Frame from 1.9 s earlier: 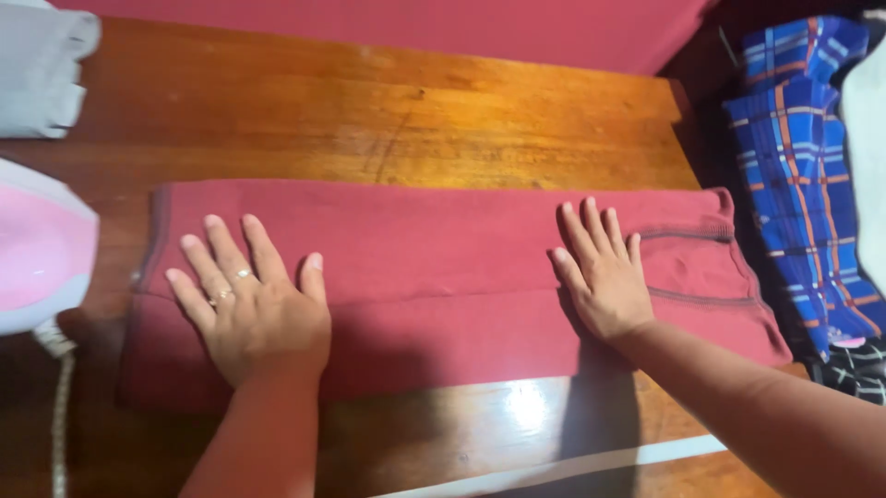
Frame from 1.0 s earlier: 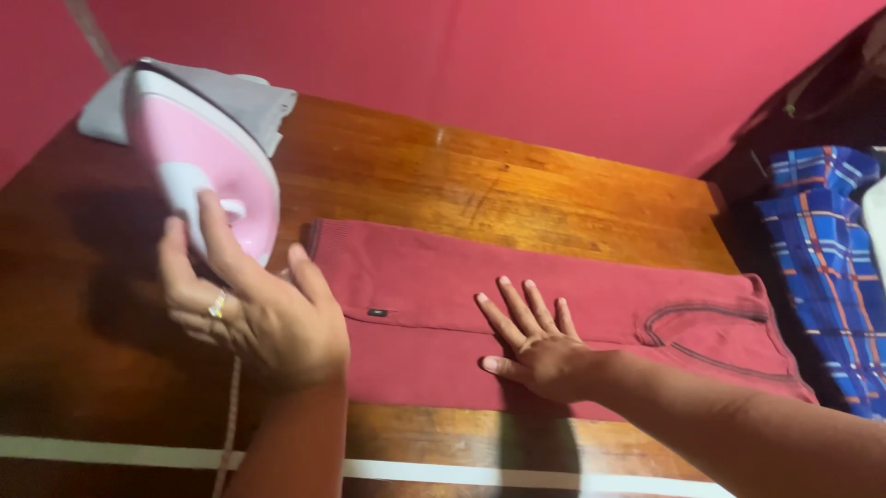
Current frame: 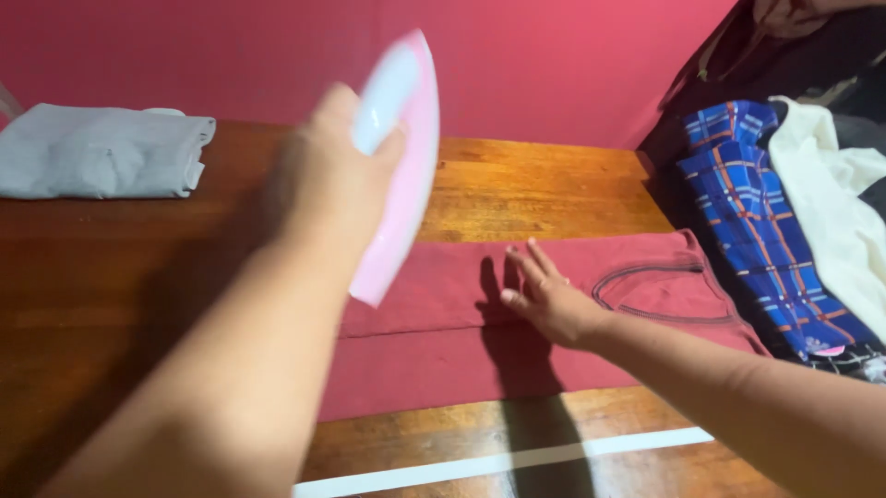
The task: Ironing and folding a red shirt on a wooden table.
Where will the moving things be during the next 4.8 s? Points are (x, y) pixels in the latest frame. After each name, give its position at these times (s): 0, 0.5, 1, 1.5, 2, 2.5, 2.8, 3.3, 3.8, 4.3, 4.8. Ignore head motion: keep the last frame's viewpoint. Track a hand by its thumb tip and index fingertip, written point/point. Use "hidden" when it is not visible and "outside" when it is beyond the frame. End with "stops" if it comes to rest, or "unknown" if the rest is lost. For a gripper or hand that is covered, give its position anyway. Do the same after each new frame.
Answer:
pink and white iron: (388, 169) (465, 271) (451, 269) (397, 289) (320, 298) (315, 308) (346, 289) (393, 298) (439, 292) (469, 294) (395, 309)
left hand: (391, 136)/(362, 134) (465, 230)/(454, 187) (439, 228)/(431, 192) (380, 242)/(368, 202) (300, 254)/(281, 207) (300, 248)/(271, 210) (338, 226)/(312, 192) (401, 239)/(375, 202) (461, 247)/(436, 204) (486, 250)/(482, 216) (395, 258)/(382, 217)

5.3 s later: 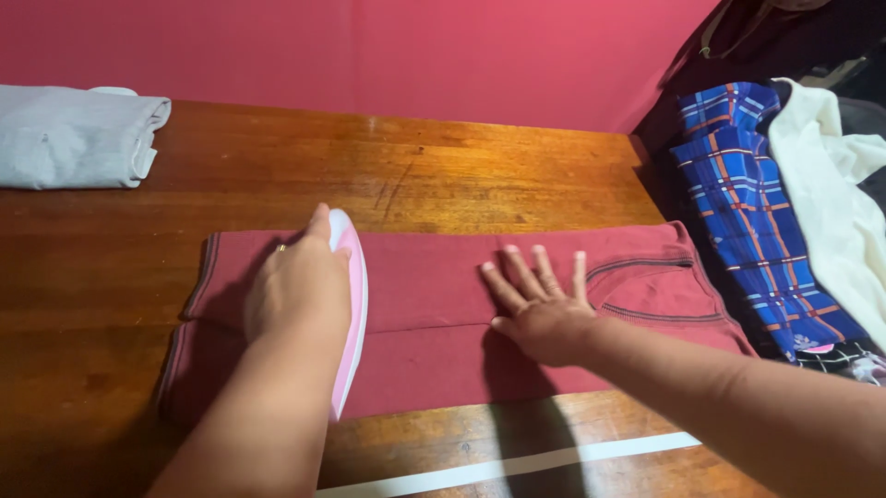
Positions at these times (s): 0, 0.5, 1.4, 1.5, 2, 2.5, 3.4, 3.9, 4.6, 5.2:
pink and white iron: (346, 313) (303, 301) (328, 297) (352, 302) (422, 316) (389, 290) (529, 259) (585, 249) (638, 232) (609, 239)
left hand: (344, 252)/(319, 209) (296, 237)/(275, 195) (326, 228)/(274, 195) (372, 242)/(322, 202) (459, 250)/(426, 202) (407, 228)/(394, 222) (551, 216)/(530, 209) (616, 212)/(598, 207) (662, 194)/(637, 185) (635, 197)/(612, 188)
right hand: (489, 321)/(486, 264) (477, 351)/(473, 282) (479, 346)/(482, 287) (484, 347)/(486, 287) (558, 300)/(548, 270) (604, 278)/(600, 256) (629, 252)/(641, 225) (644, 268)/(666, 231) (645, 278)/(662, 235) (651, 276)/(666, 238)

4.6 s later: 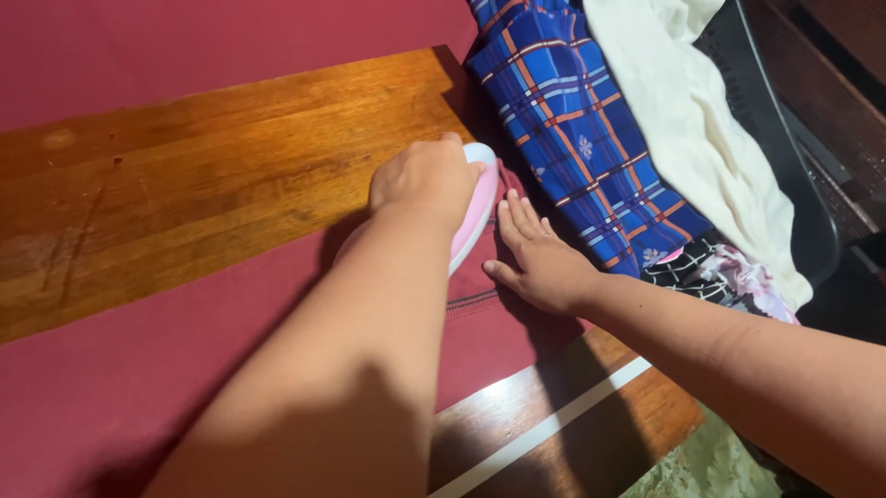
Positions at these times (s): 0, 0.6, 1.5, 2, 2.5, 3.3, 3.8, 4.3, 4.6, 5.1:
pink and white iron: (461, 216) (418, 239) (180, 376) (247, 354) (245, 328) (66, 462) outside outside (34, 449) (148, 412)
left hand: (473, 167)/(452, 155) (431, 183)/(412, 170) (182, 310)/(174, 288) (224, 287)/(240, 244) (185, 230)/(226, 286) (18, 399)/(66, 317) outside outside outside (61, 312)/(88, 286)
right hand: (484, 265)/(503, 204) (489, 263)/(508, 206) (374, 327)/(389, 241) (370, 330)/(390, 246) (328, 347)/(325, 286) (337, 337)/(326, 279) (336, 340)/(325, 283) (337, 336)/(328, 280) (336, 339)/(329, 282) (331, 359)/(325, 289)

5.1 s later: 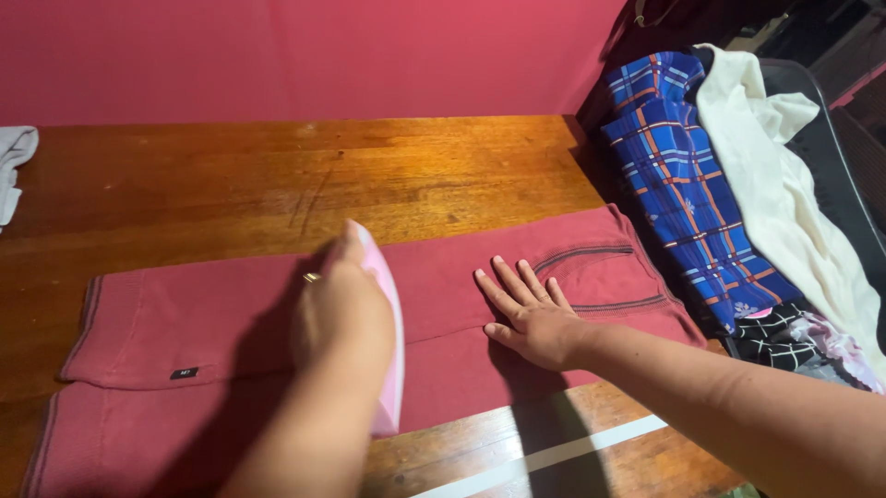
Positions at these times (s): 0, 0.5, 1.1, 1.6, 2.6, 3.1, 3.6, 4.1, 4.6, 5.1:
pink and white iron: (379, 332) (468, 318) (496, 250) (561, 224) (549, 244) (449, 288) (400, 322) (338, 314) (232, 334) (27, 403)
left hand: (354, 243)/(346, 233) (483, 272)/(503, 231) (522, 210)/(523, 209) (578, 194)/(580, 199) (585, 207)/(566, 207) (463, 231)/(442, 211) (382, 274)/(387, 230) (328, 294)/(329, 236) (221, 299)/(225, 245) (81, 324)/(96, 253)
right hand: (486, 327)/(479, 273) (556, 274)/(554, 241) (599, 272)/(612, 234) (603, 271)/(614, 232) (600, 284)/(614, 240) (592, 272)/(617, 231) (469, 350)/(468, 265) (477, 352)/(474, 265) (383, 385)/(368, 288) (387, 386)/(359, 289)

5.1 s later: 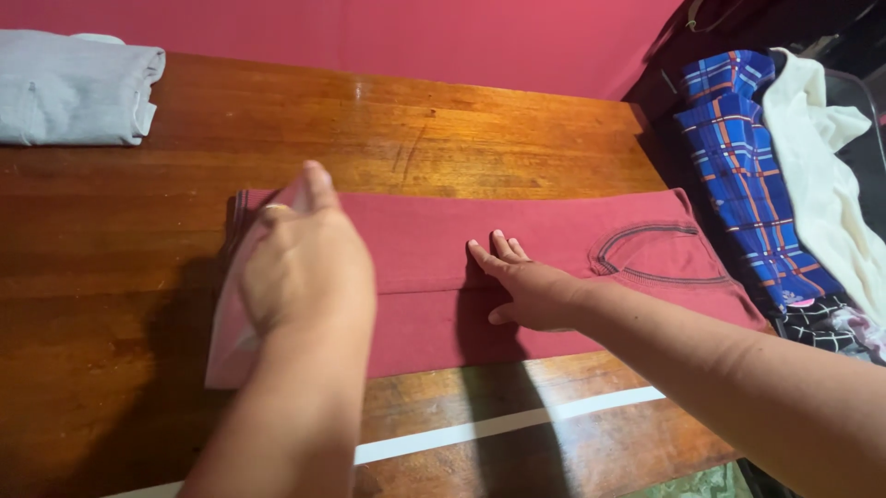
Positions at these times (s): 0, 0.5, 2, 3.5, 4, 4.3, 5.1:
pink and white iron: (263, 284) (292, 270) (523, 258) (593, 210) (643, 200) (661, 197) (560, 219)
left hand: (315, 223)/(309, 169) (299, 239)/(268, 174) (536, 226)/(514, 179) (619, 181)/(636, 163) (644, 172)/(681, 155) (666, 167)/(690, 150) (567, 170)/(569, 148)
right hand: (495, 322)/(473, 238) (494, 328)/(472, 243) (601, 286)/(607, 239) (669, 268)/(669, 228) (664, 268)/(665, 226) (667, 268)/(667, 227) (662, 260)/(672, 224)

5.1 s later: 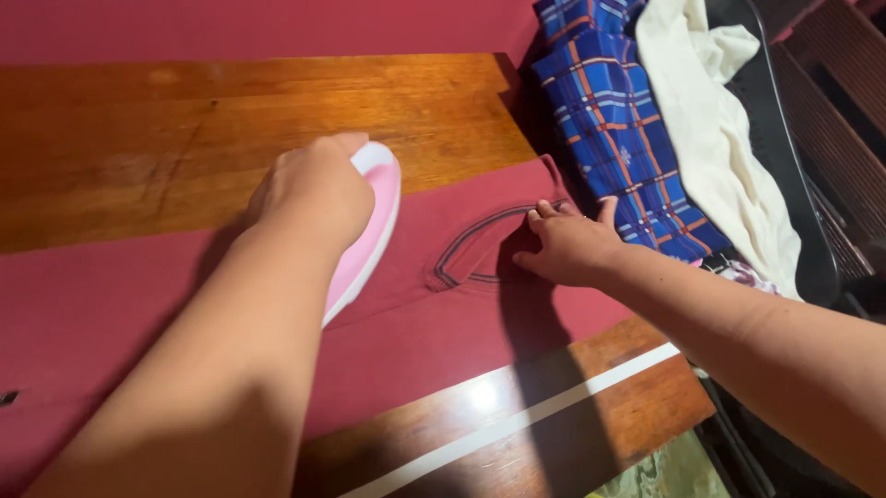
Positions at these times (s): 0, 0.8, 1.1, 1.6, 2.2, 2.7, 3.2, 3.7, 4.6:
pink and white iron: (357, 235) (262, 299) (169, 290) (5, 347) outside (153, 345) (213, 319) (307, 318) (372, 250)
left hand: (346, 174)/(362, 140) (262, 260)/(272, 208) (120, 241)/(125, 183) outside outside (103, 289)/(42, 222) (104, 195)/(208, 260) (310, 260)/(313, 194) (382, 201)/(404, 164)
right hand: (514, 259)/(532, 211) (436, 331)/(429, 232) (434, 331)/(428, 233) (316, 405)/(289, 300) (333, 384)/(300, 289) (327, 342)/(313, 277) (395, 310)/(398, 241) (426, 303)/(435, 236) (539, 242)/(545, 195)

